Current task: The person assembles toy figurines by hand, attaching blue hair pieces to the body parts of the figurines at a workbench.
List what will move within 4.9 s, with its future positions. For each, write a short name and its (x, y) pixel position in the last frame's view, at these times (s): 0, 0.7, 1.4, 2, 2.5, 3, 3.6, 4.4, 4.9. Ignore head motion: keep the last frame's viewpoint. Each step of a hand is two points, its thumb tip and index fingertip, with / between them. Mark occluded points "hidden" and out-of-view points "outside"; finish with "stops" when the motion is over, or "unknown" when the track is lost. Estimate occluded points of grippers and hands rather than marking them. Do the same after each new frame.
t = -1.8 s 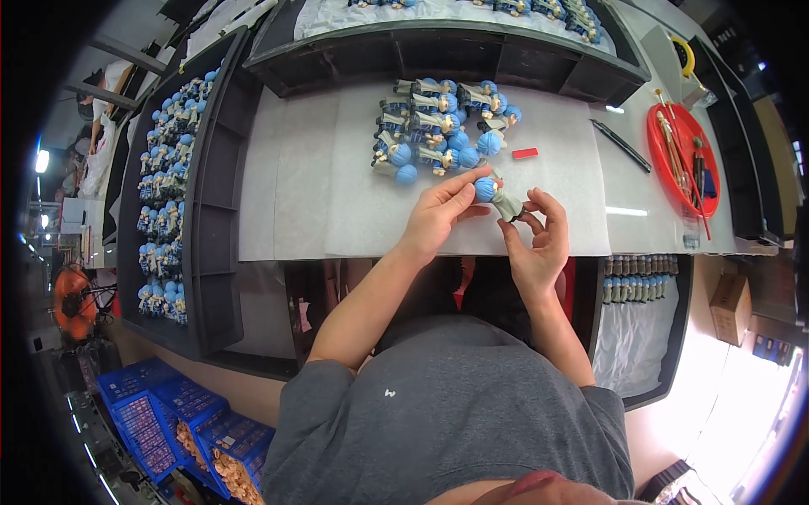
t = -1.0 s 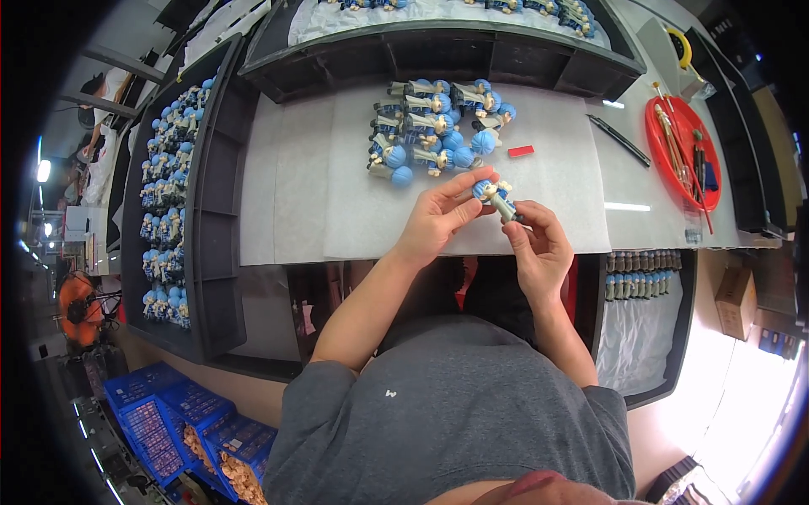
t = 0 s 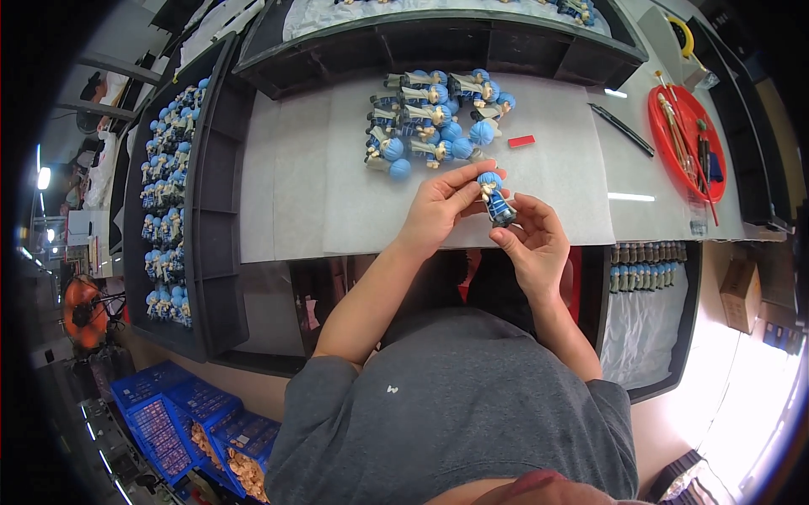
blue-haired toy figurine: (496, 199) (557, 221) (671, 277) hidden hidden hidden hidden hidden hidden
blue-haired toy figurine: (484, 130) (484, 130) (484, 130) (484, 130) (484, 128) (518, 191) (521, 195) stops
small red block: (521, 140) (521, 140) (521, 140) (521, 140) (521, 140) (521, 140) (521, 140) (559, 168) (529, 184)
left hand: (477, 182)/(494, 161) (520, 213)/(527, 197) (510, 218)/(517, 204) (531, 223)/(538, 216) (488, 142)/(482, 110) (517, 218)/(509, 189) (522, 219)/(514, 193) (525, 222)/(515, 193) (527, 228)/(518, 202)
right hand: (494, 231)/(515, 196) (571, 237)/(587, 224) (674, 281)/(677, 281) (677, 275)/(684, 282) (682, 227)/(695, 218) (555, 182)/(568, 157) (562, 155)/(562, 137) (564, 174)/(561, 160) (541, 188)/(544, 176)

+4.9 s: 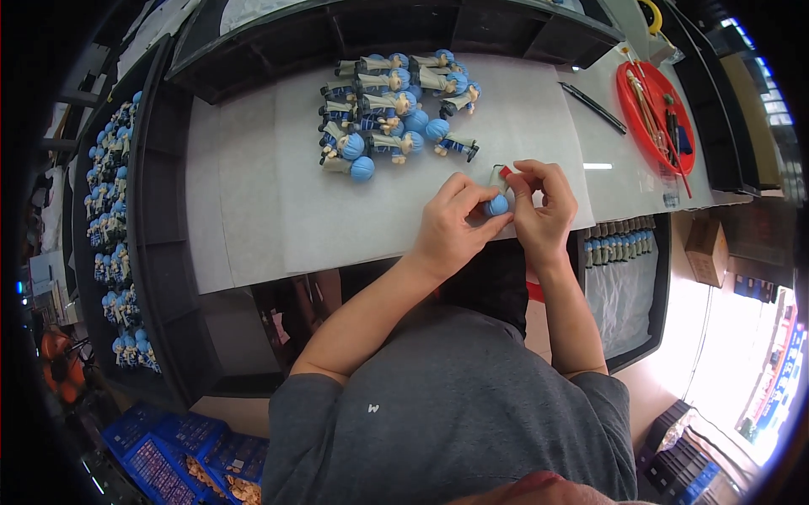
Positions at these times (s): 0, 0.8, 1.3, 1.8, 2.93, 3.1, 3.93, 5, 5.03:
blue-haired toy figurine: (498, 192) (500, 192) (504, 193) (506, 193) (504, 196) (507, 194) (505, 193) (484, 170) (483, 170)
small red block: (506, 173) (505, 174) (510, 173) (514, 171) (510, 173) (512, 167) (520, 148) stops
left hand: (507, 221)/(496, 194) (512, 223)/(500, 196) (516, 225)/(502, 199) (518, 226)/(502, 201) (518, 223)/(500, 203) (519, 226)/(503, 205) (514, 224)/(501, 202) (467, 159)/(476, 149) (466, 159)/(476, 149)
right hand: (517, 176)/(520, 163) (513, 175)/(530, 168) (516, 176)/(538, 173) (518, 174)/(542, 173) (518, 171)/(542, 174) (519, 169)/(542, 170) (525, 148)/(549, 147) (486, 206)/(487, 171) (485, 209)/(486, 172)

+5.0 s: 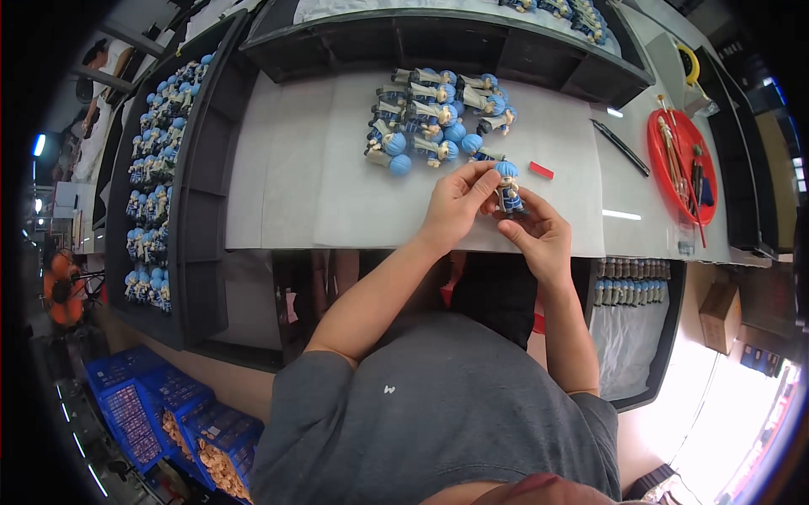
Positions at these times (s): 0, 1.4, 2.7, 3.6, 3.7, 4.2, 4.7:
blue-haired toy figurine: (507, 187) (508, 193) (500, 196) (691, 266) (690, 296) (662, 295) (663, 293)
left hand: (493, 174)/(504, 167) (493, 174)/(506, 169) (494, 180)/(502, 162) (484, 197)/(491, 179) (480, 198)/(489, 180) (472, 202)/(483, 188) (475, 202)/(486, 189)
right hand: (503, 221)/(510, 190) (497, 224)/(508, 194) (506, 223)/(519, 190) (678, 270)/(683, 264) (681, 294)/(684, 296) (659, 294)/(663, 296) (669, 309)/(667, 310)

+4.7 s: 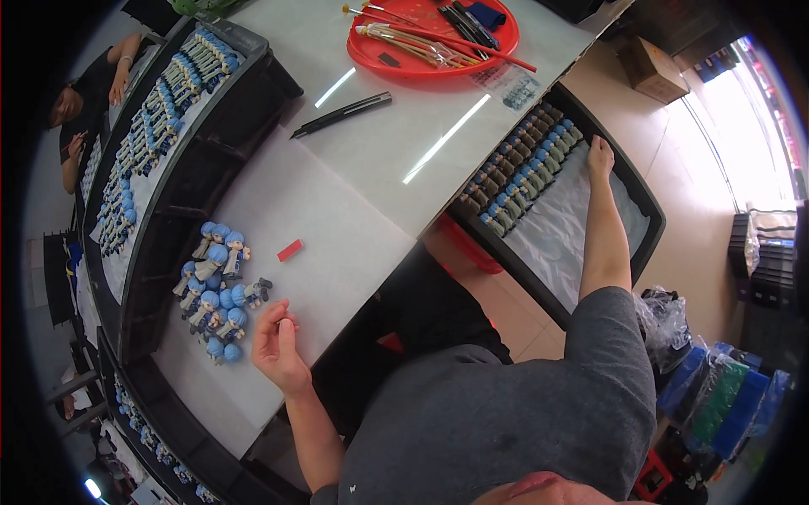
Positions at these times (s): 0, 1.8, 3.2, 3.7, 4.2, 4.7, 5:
blue-haired toy figurine: (252, 293) (252, 293) (252, 293) (251, 288) (265, 273) (256, 278) (256, 278)
left hand: (286, 323)/(281, 308) (286, 319)/(281, 306) (319, 362)/(316, 364) (278, 322)/(273, 312) (283, 318)/(280, 309) stops
right hand: (594, 135)/(594, 136) (562, 161)/(560, 142) (279, 290)/(256, 280) (279, 288)/(253, 275) (282, 271)/(262, 256) (274, 272)/(255, 261) (276, 277)/(258, 263)

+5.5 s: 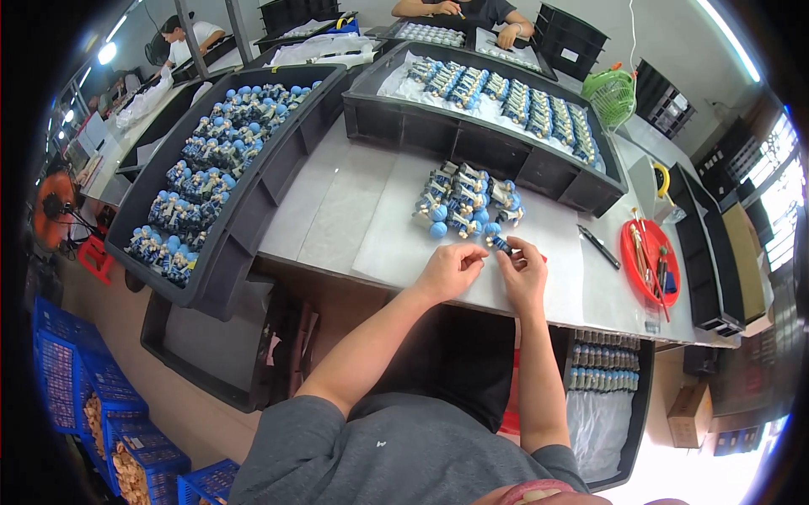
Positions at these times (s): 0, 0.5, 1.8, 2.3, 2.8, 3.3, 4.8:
blue-haired toy figurine: (499, 241) (505, 216) (501, 228) (505, 230) (504, 235) (527, 252) hidden
left hand: (481, 263)/(485, 255) (497, 193)/(506, 187) (494, 207)/(504, 204) (496, 212)/(506, 200) (497, 221)/(509, 209) (491, 241)/(510, 215) (465, 236)/(480, 222)
right hand: (501, 256)/(509, 242) (513, 236)/(513, 232) (517, 247)/(513, 238) (505, 254)/(530, 235) (501, 259)/(526, 237) (518, 261)/(532, 249) (587, 335)/(564, 335)

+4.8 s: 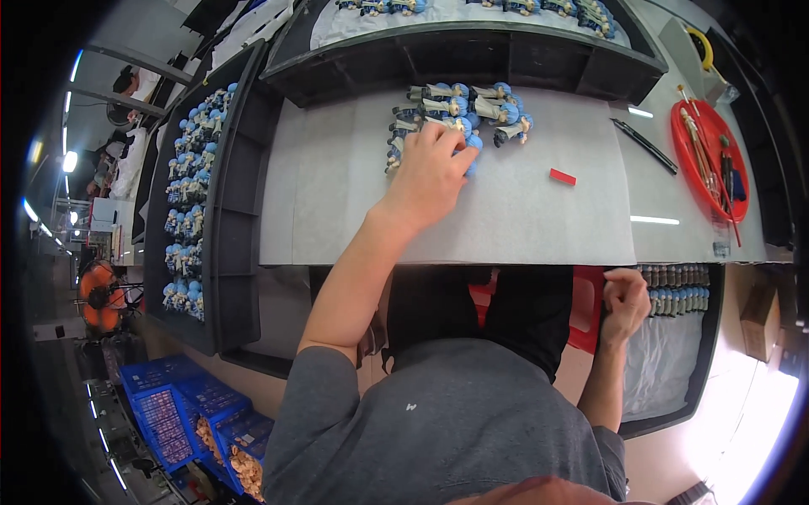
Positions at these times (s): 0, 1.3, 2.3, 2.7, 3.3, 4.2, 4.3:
blue-haired toy figurine: (455, 158) (504, 189) (505, 191) (509, 188) (513, 190) (504, 207) (527, 218)
left hand: (460, 175)/(473, 153) (485, 171)/(500, 156) (486, 171)/(503, 157) (492, 181)/(501, 157) (491, 189)/(504, 156) (486, 214)/(499, 172) (492, 212)/(504, 175)
right hand: (639, 281)/(611, 277) (517, 212)/(520, 178) (504, 223)/(520, 180) (514, 219)/(531, 175) (510, 215)/(531, 176) (527, 229)/(545, 207) (536, 236)/(554, 213)

